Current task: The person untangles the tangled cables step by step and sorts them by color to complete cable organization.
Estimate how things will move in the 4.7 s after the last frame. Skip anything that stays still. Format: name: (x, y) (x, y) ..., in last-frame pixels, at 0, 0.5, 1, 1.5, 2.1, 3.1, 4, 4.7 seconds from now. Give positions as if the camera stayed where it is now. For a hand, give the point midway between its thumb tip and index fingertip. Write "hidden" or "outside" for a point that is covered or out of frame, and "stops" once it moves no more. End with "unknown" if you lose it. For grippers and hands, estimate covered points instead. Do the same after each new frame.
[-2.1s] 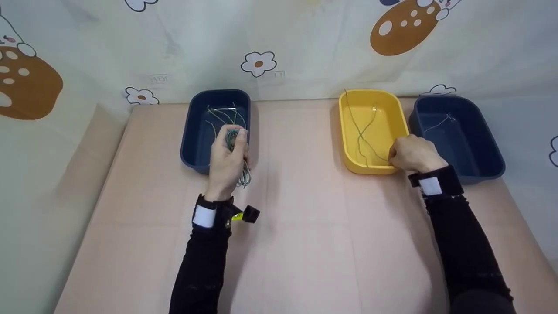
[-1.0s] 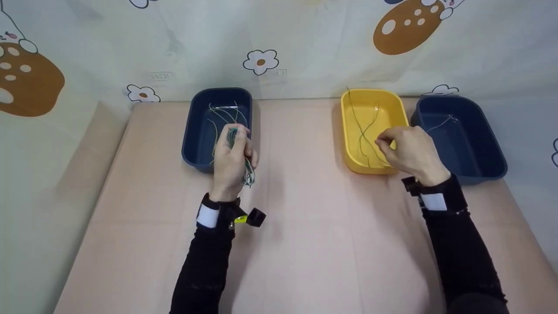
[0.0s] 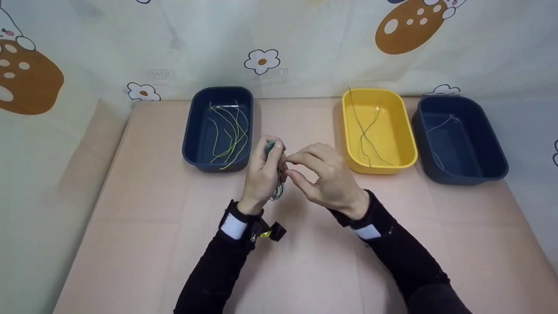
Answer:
bundle of tangled cables: (276, 171) (278, 171) (255, 164) (263, 166) (246, 166) (230, 158) (232, 159) (232, 162)
white cable: hidden hidden (271, 181) (277, 181) (265, 184) (271, 180) (283, 182) (297, 181)
left hand: (279, 150) (281, 150) (252, 136) (261, 143) (245, 139) (219, 135) (225, 136) (226, 138)
right hand: (285, 168) (283, 173) (294, 181) (284, 185) (288, 195) (302, 196) (324, 202) (344, 198)

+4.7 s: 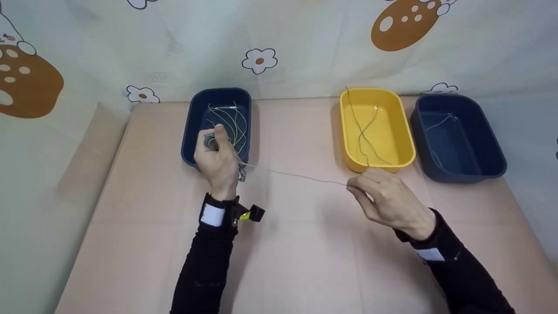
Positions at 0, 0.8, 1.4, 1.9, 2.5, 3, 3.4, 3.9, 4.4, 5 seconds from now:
bundle of tangled cables: (228, 157) (222, 154) (210, 152) (214, 154) (215, 150) (218, 151) (220, 152) (224, 152) (227, 154) (230, 155)
white cable: (295, 175) (311, 171) (371, 141) (397, 139) (436, 118) (442, 135) (434, 145) (431, 145) stops
left hand: (222, 132) (211, 131) (193, 129) (197, 131) (199, 128) (202, 129) (207, 128) (211, 128) (215, 131) (218, 130)
right hand: (344, 191) (376, 178) (401, 160) (423, 159) (466, 148) (480, 169) (461, 167) (449, 166) (448, 168) (447, 160)

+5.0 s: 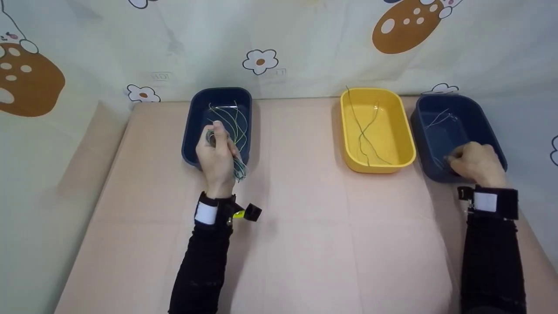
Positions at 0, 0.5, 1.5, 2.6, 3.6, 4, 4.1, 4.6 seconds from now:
bundle of tangled cables: (231, 157) (238, 163) (249, 178) (247, 175) (220, 172) (217, 173) (219, 175) (222, 178)
green cable: hidden hidden (259, 186) (257, 177) (253, 167) (260, 163) (262, 164) (278, 161)
left hand: (219, 132) (226, 136) (234, 155) (228, 153) (195, 147) (191, 147) (193, 148) (200, 150)
right hand: (446, 161) (391, 145) (261, 192) (268, 186) (302, 162) (314, 150) (316, 148) (339, 132)

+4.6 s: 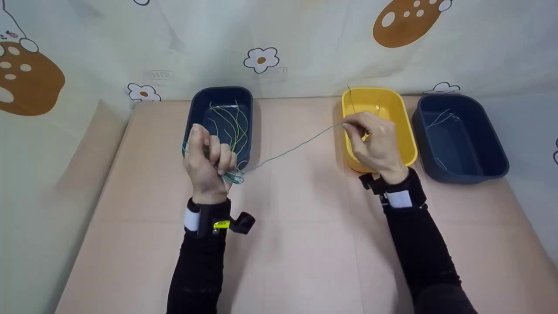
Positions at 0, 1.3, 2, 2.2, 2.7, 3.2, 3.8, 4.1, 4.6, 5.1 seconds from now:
bundle of tangled cables: (221, 171) (234, 182) (213, 173) (205, 165) (198, 163) (201, 163) (202, 162) (194, 161) (196, 166) (192, 167)
green cable: (279, 155) (284, 158) (258, 192) (253, 189) (253, 191) (264, 190) (276, 185) (293, 176) (316, 170) (377, 110)
white cable: hidden hidden hidden hidden hidden hidden hidden (234, 164) (246, 163) (241, 170)
left hand: (200, 142) (191, 164) (164, 154) (160, 148) (159, 144) (161, 141) (160, 140) (152, 143) (153, 150) (151, 151)
right hand: (341, 127) (339, 127) (306, 183) (304, 202) (314, 232) (331, 224) (349, 214) (362, 202) (383, 182) (419, 152)

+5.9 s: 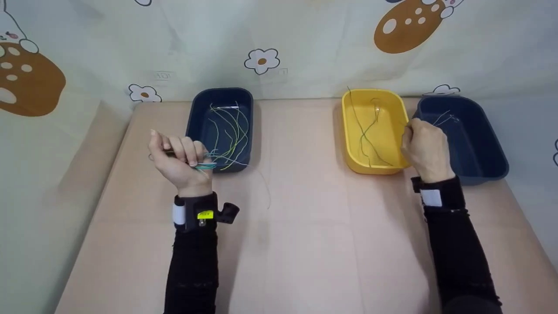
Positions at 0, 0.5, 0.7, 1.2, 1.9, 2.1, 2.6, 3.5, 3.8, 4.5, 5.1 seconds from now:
bundle of tangled cables: (197, 162) (199, 157) (199, 156) (203, 158) (206, 158) (207, 159) (213, 164) (225, 169) stops
green cable: (375, 119) (359, 128) (355, 132) stops
white cable: (247, 165) (248, 159) (248, 159) (250, 163) (251, 163) (253, 163) (259, 167) (262, 168) (264, 168) (275, 167) (287, 163)
left hand: (158, 144) (161, 137) (161, 136) (165, 138) (170, 139) (171, 139) (178, 144) (194, 148) stops
right hand: (407, 133) (388, 147) (386, 153) (383, 157) (383, 155) (378, 147) (325, 161) (288, 192) (293, 186) (308, 178) (320, 170)

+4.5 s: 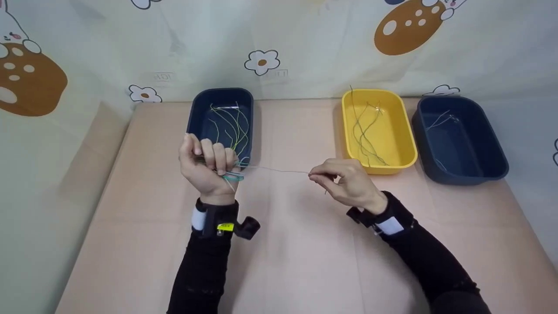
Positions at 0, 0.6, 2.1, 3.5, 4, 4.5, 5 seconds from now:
bundle of tangled cables: (222, 171) (225, 171) (205, 170) (210, 168) (212, 168) (224, 173) (230, 173)
white cable: (275, 170) (287, 166) (335, 129) hidden (430, 135) (428, 141) (427, 142)
left hand: (190, 151) (194, 149) (173, 147) (180, 145) (183, 144) (200, 147) (207, 147)
right hand: (307, 181) (319, 172) (378, 132) unknown

